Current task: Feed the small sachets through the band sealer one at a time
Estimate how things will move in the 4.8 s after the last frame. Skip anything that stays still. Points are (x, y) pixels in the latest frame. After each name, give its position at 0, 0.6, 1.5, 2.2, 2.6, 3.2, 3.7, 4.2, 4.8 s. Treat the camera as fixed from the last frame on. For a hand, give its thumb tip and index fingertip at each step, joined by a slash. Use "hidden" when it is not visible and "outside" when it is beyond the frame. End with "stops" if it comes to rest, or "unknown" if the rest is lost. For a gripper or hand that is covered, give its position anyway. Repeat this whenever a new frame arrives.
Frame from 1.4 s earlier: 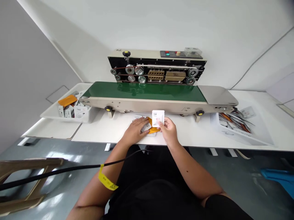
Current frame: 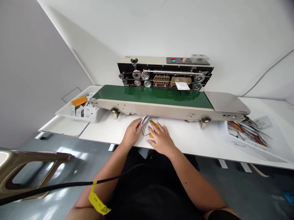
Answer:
white printed sachet: (144, 121) (149, 130) (193, 104) (195, 87) (208, 87) (198, 86) (182, 86) stops
white printed sachet: hidden hidden (143, 122) (143, 122) (143, 122) (143, 122) (143, 122) (145, 128) (149, 139)
left hand: (143, 124)/(144, 119) (144, 130)/(146, 128) (138, 129)/(139, 127) (139, 129)/(140, 129) (140, 130)/(140, 130) (141, 130)/(141, 132) (148, 131)/(146, 120) (144, 131)/(146, 126) (146, 136)/(148, 132)
right hand: (148, 140)/(146, 127) (153, 135)/(153, 121) (194, 103)/(199, 93) (195, 88)/(199, 84) (211, 87)/(215, 83) (201, 84)/(204, 82) (153, 135)/(151, 126) (150, 134)/(149, 120) (150, 134)/(148, 131)

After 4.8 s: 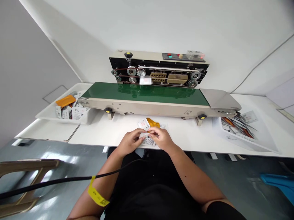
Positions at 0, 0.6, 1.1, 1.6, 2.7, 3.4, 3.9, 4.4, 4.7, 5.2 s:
white printed sachet: (148, 139) (180, 108) (200, 85) (182, 84) (182, 84) (182, 84) (182, 84) (182, 84) hidden hidden
white printed sachet: (143, 125) (143, 125) (143, 125) (143, 125) (138, 129) (153, 129) (203, 85) (183, 84) stops
orange sachet: (152, 123) (152, 123) (152, 123) (152, 123) (152, 123) (152, 123) (152, 123) (152, 123) (152, 123) (146, 130)
left hand: (145, 137)/(146, 132) (142, 135)/(141, 126) (141, 134)/(140, 126) (144, 134)/(145, 126) (134, 126)/(133, 119) (142, 134)/(142, 128) (140, 133)/(140, 126) (140, 132)/(141, 126) (149, 138)/(149, 126) (150, 139)/(151, 127)
right hand: (148, 135)/(146, 132) (184, 105)/(185, 105) (203, 83)/(205, 84) (198, 81)/(198, 83) (150, 133)/(147, 123) (163, 125)/(163, 127) (206, 85)/(210, 84) unknown

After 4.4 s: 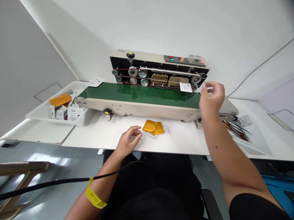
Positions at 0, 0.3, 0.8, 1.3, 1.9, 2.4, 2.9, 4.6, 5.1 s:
orange sachet: (150, 126) (150, 126) (148, 133) (151, 133) (143, 143) (144, 143) (145, 133) hidden (195, 87)
left hand: (141, 135)/(141, 129) (149, 140)/(149, 128) (150, 141)/(152, 130) (143, 134)/(147, 131) (140, 136)/(140, 136) (142, 138)/(140, 135) (144, 139)/(141, 136) (140, 140)/(141, 131) (141, 140)/(141, 132)

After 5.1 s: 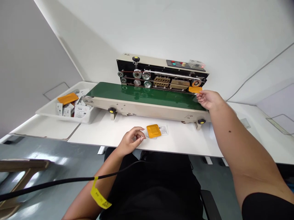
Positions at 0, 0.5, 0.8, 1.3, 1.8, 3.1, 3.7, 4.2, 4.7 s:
orange sachet: (195, 89) (182, 88) (182, 88) (182, 88) (182, 88) (182, 88) hidden hidden hidden
orange sachet: (154, 131) (154, 131) (154, 131) (153, 137) (150, 138) (169, 123) (208, 89) (193, 89) (178, 88)
left hand: (143, 138)/(144, 130) (144, 137)/(145, 133) (150, 139)/(150, 127) (154, 144)/(153, 129) (143, 138)/(147, 136) (143, 138)/(144, 134) (142, 137)/(143, 134) (143, 137)/(143, 134) (150, 144)/(152, 133)

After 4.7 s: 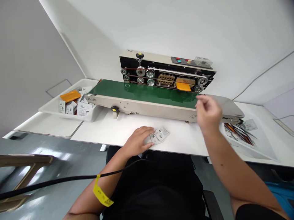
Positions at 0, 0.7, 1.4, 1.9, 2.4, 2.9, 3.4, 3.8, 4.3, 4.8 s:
white printed sachet: (155, 137) (159, 140) (157, 148) (156, 150) (155, 150) (220, 94) (208, 90) (194, 88) (180, 86) (180, 86)
white printed sachet: (163, 133) (163, 133) (163, 133) (163, 133) (163, 133) (163, 133) (163, 133) (163, 133) (163, 138) (163, 143)
left hand: (153, 143)/(155, 133) (152, 141)/(156, 131) (152, 143)/(156, 139) (152, 145)/(156, 144) (152, 144)/(154, 142) (149, 142)/(152, 134) (149, 142)/(152, 137) (149, 142)/(152, 138) (158, 154)/(160, 136) (148, 142)/(155, 138)

